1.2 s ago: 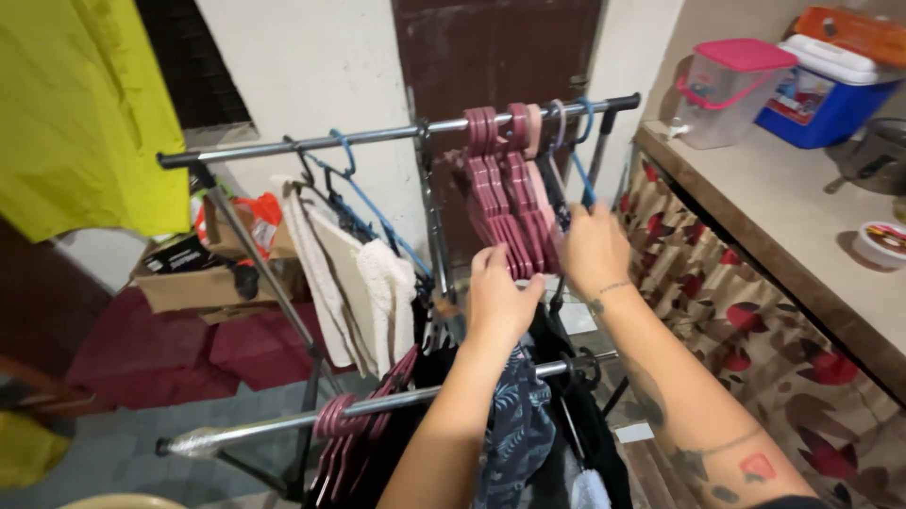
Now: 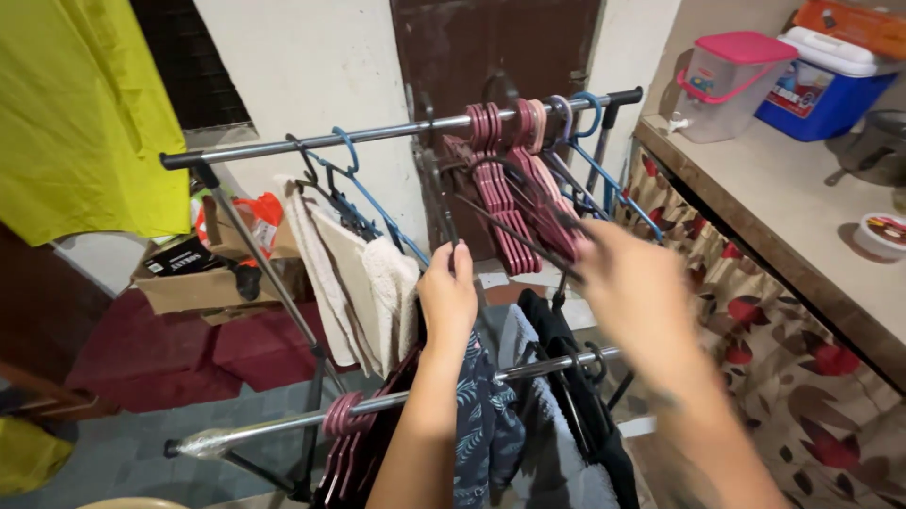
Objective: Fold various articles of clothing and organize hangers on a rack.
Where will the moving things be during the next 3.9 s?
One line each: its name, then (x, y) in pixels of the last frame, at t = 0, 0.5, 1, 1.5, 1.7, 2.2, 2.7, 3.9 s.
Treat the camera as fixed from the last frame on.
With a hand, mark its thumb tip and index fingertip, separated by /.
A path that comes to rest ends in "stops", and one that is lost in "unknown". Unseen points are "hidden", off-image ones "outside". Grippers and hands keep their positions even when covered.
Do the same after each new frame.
black plastic hanger: (512, 212) (679, 191) (642, 188) (556, 186) (550, 191) hidden hidden hidden
black plastic hanger: (439, 212) (483, 214) (498, 203) (507, 207) (515, 206) (579, 182) (550, 193) (543, 167)
black plastic hanger: (444, 212) (489, 214) (504, 203) (514, 207) (522, 206) (632, 176) (629, 208) (553, 166)
left hand: (464, 246)/(459, 245) (522, 288)/(517, 291) (537, 297)/(533, 298) (550, 326)/(544, 316) (561, 327)/(552, 318) (607, 301)/(598, 285) (545, 225)/(543, 203) (509, 231)/(462, 205)
right hand: (587, 246)/(587, 227) (772, 249)/(773, 232) (728, 226)/(732, 202) (588, 194)/(587, 184) (578, 219)/(581, 204) (609, 243)/(603, 237) (658, 246)/(656, 259) (552, 196)/(545, 172)

